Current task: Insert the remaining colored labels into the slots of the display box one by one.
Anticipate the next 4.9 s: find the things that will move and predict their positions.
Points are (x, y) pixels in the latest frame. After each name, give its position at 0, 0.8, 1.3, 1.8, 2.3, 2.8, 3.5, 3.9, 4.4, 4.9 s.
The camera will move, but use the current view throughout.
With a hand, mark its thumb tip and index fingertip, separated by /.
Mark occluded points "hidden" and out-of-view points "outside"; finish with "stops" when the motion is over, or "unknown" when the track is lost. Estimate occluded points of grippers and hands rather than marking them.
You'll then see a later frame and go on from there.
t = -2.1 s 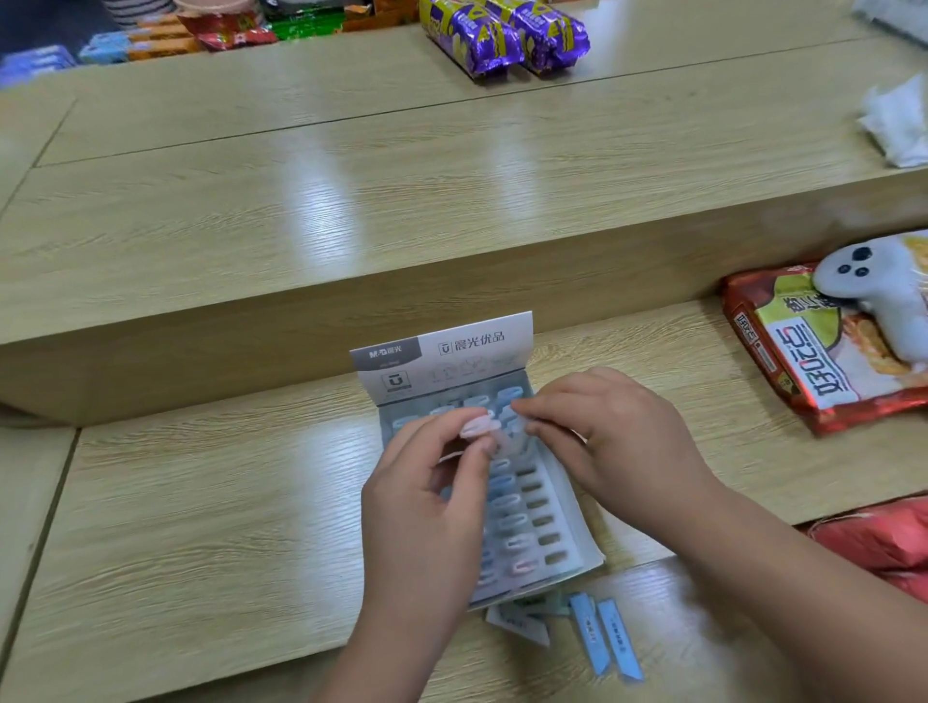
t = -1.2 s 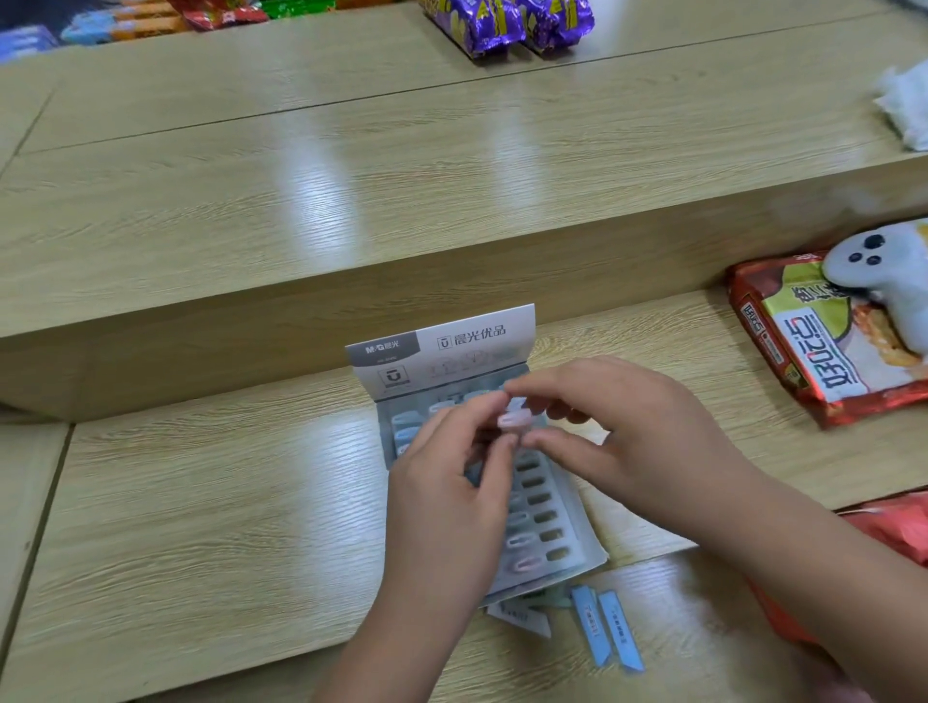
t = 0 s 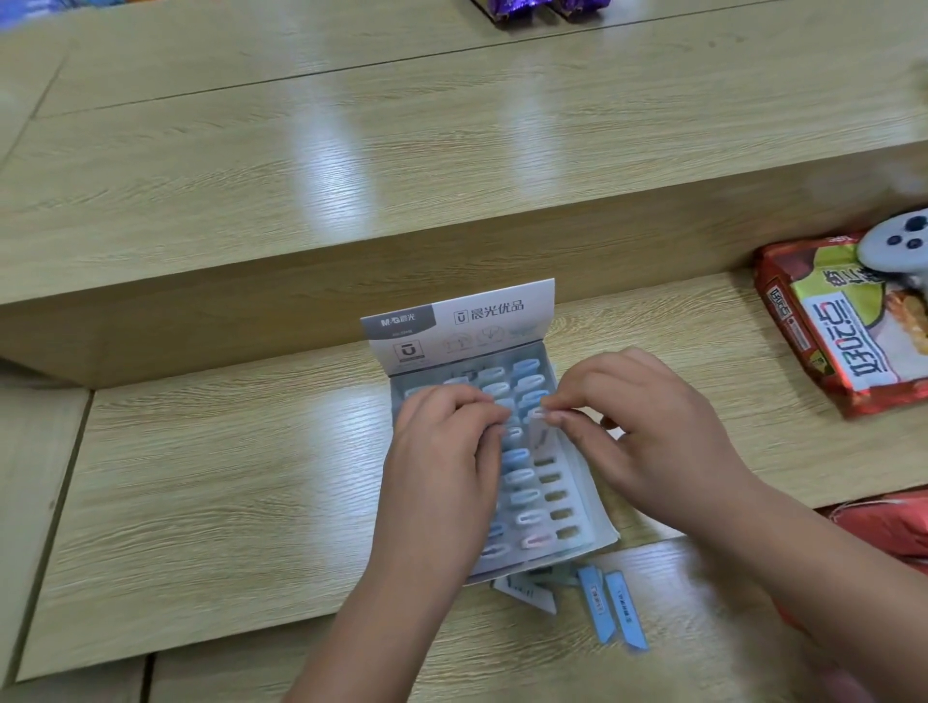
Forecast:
blue label case: (596, 603) (596, 603) (596, 603) (595, 593) (610, 601) (675, 527) (496, 447) (496, 454) (538, 450) (555, 453)
blue label case: (625, 610) (625, 610) (625, 610) (638, 612) (675, 614) (777, 545) (553, 453) (547, 463) hidden hidden
left hand: (492, 427)/(505, 414) (501, 486)/(509, 456) (594, 643)/(616, 630) (614, 608)/(582, 608) (619, 618)/(607, 623) (654, 567)/(677, 521) (469, 460)/(474, 441) (473, 464)/(486, 436) (539, 461)/(535, 368) (488, 485)/(507, 453)
right hand: (553, 409)/(552, 410) (665, 483)/(641, 455) (630, 637)/(635, 604) (631, 630)/(642, 611) (672, 627)/(681, 628) (797, 553)/(772, 514) (568, 453)/(571, 438) (549, 462)/(547, 454) (545, 455)/(523, 412) (565, 460)/(553, 432)

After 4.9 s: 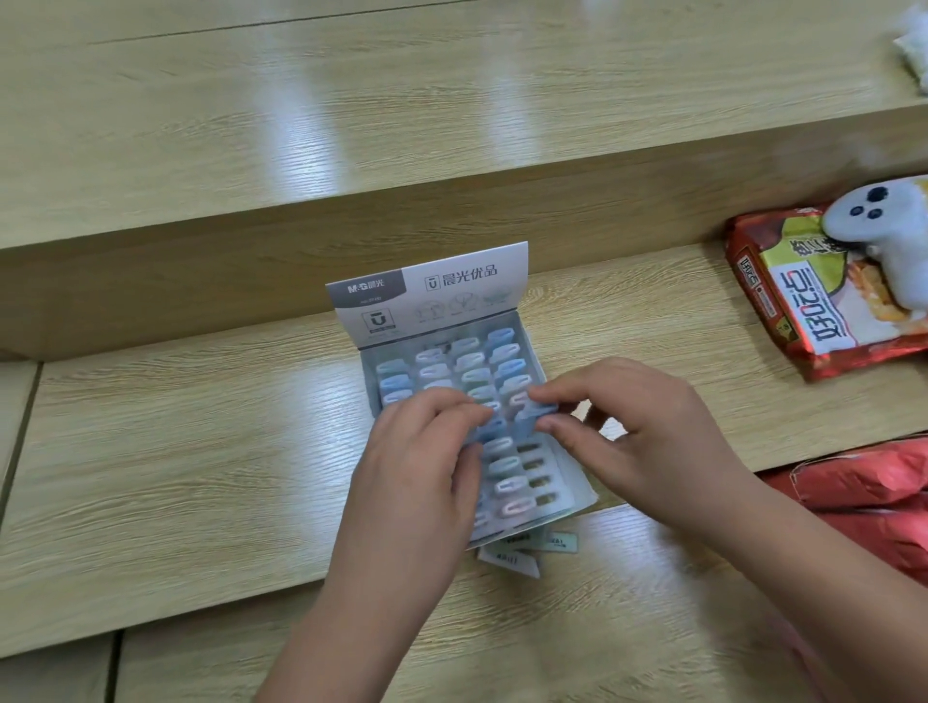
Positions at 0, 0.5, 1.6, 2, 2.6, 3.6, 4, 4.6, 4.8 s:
blue label case: (534, 415) (531, 438) stops
green label case: (522, 538) (522, 538) (522, 538) (528, 558) (544, 579) (495, 407) (496, 412) (501, 414) (506, 417)
green label case: (555, 542) (555, 542) (555, 542) (554, 562) (594, 568) (551, 435) (541, 448) (544, 457) (540, 456)
left hand: (467, 449)/(486, 416) (467, 446)/(486, 418) (505, 608)/(496, 571) (514, 581)/(507, 555) (531, 595)/(537, 581) (512, 430)/(512, 416) (509, 431)/(508, 413) (514, 430)/(512, 420) (511, 439)/(513, 425)
right hand: (544, 420)/(532, 393) (541, 432)/(532, 417) (556, 577)/(552, 533) (555, 574)/(547, 545) (600, 577)/(581, 530) (561, 444)/(564, 425) (551, 457)/(552, 444) (557, 454)/(554, 451) (574, 472)/(555, 458)

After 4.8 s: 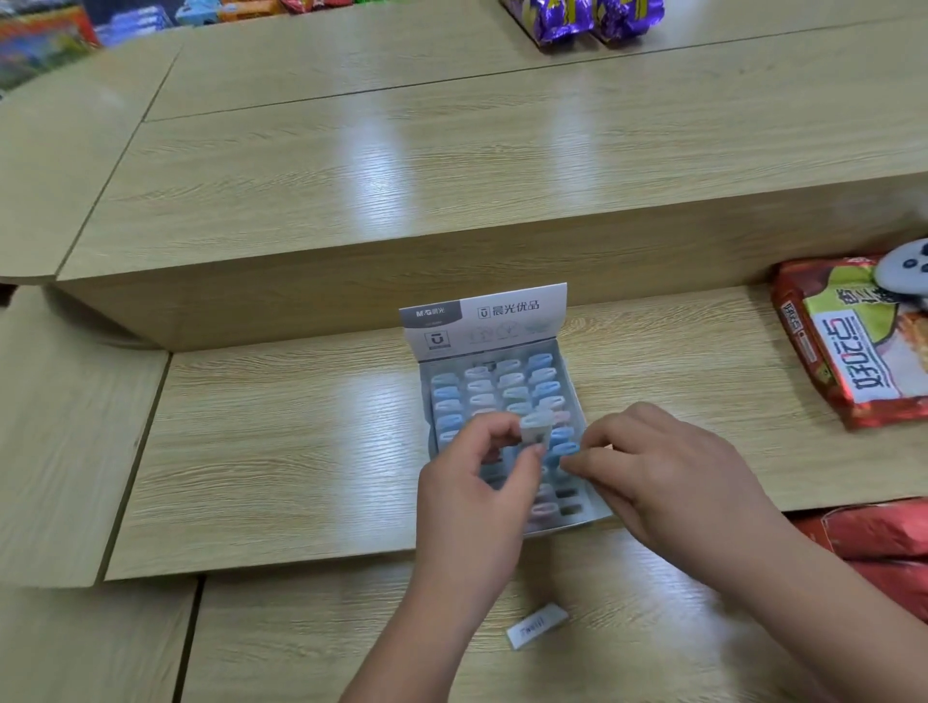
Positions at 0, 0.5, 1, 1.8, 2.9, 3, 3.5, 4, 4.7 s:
green label case: (536, 429) (571, 446) (570, 482) stops
white label case: (536, 626) (536, 626) (536, 626) (536, 626) (536, 623) (535, 628) (568, 620) (623, 500) (575, 501)
left hand: (539, 447)/(541, 436) (542, 457)/(554, 428) (525, 476)/(523, 438) (525, 469)/(524, 436) (472, 679)/(462, 631) (486, 674)/(472, 624) (496, 652)/(491, 610) (518, 525)/(498, 483) (536, 497)/(527, 432)
right hand: (595, 486)/(579, 470) (584, 455)/(564, 424) (589, 488)/(577, 468) (591, 492)/(587, 488) (554, 638)/(545, 592) (551, 635)/(543, 598) (585, 630)/(575, 615) (656, 508)/(662, 476) (593, 500)/(579, 483)

